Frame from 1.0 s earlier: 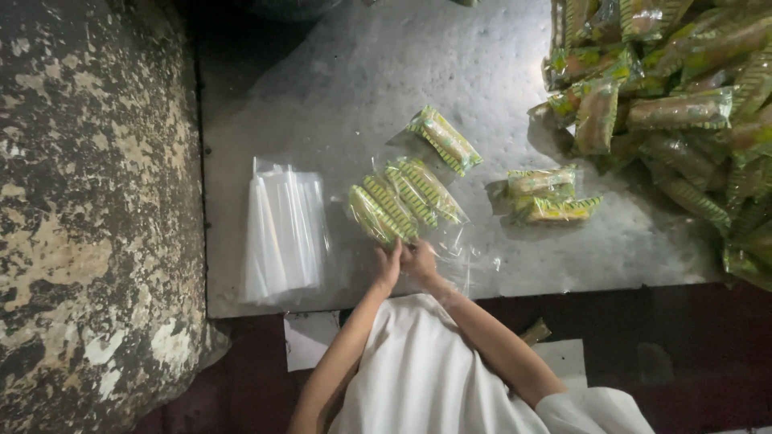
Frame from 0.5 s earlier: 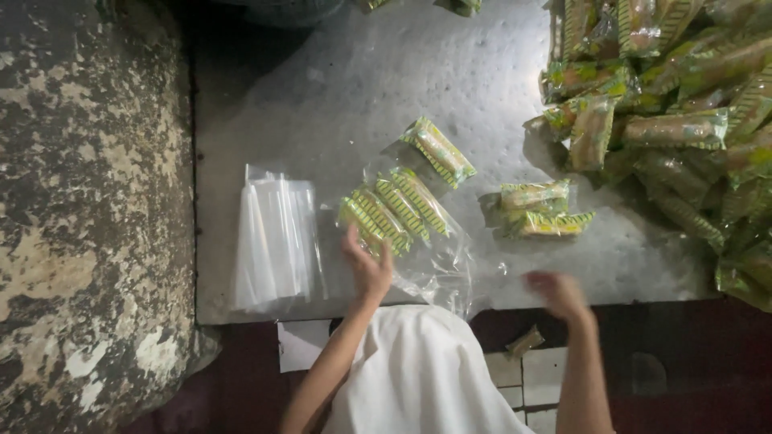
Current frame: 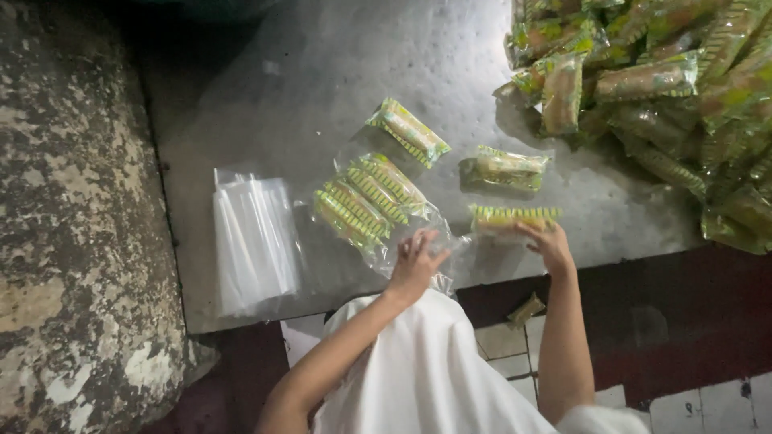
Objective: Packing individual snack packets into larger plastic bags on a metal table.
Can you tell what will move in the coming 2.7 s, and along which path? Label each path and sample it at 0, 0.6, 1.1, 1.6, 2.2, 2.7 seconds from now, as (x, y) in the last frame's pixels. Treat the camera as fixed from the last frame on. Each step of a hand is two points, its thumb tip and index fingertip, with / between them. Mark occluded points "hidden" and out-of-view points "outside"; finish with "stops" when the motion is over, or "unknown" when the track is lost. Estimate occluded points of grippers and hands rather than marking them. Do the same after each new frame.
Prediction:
clear plastic bag with snack packets: (382, 215) (384, 217) (386, 226) (386, 214) (401, 211) (404, 225)
green and yellow snack packet: (514, 218) (447, 270) (426, 257) (416, 242) (404, 216) (402, 228)
left hand: (434, 262)/(445, 255) (439, 270)/(450, 255) (450, 319)/(457, 313) (348, 159)/(335, 154) (370, 194)/(349, 196) (382, 221)/(346, 209)
right hand: (514, 223)/(534, 216) (438, 287)/(467, 270) (423, 273)/(440, 257) (412, 259)/(429, 239) (410, 232)/(424, 214) (414, 241)/(422, 212)

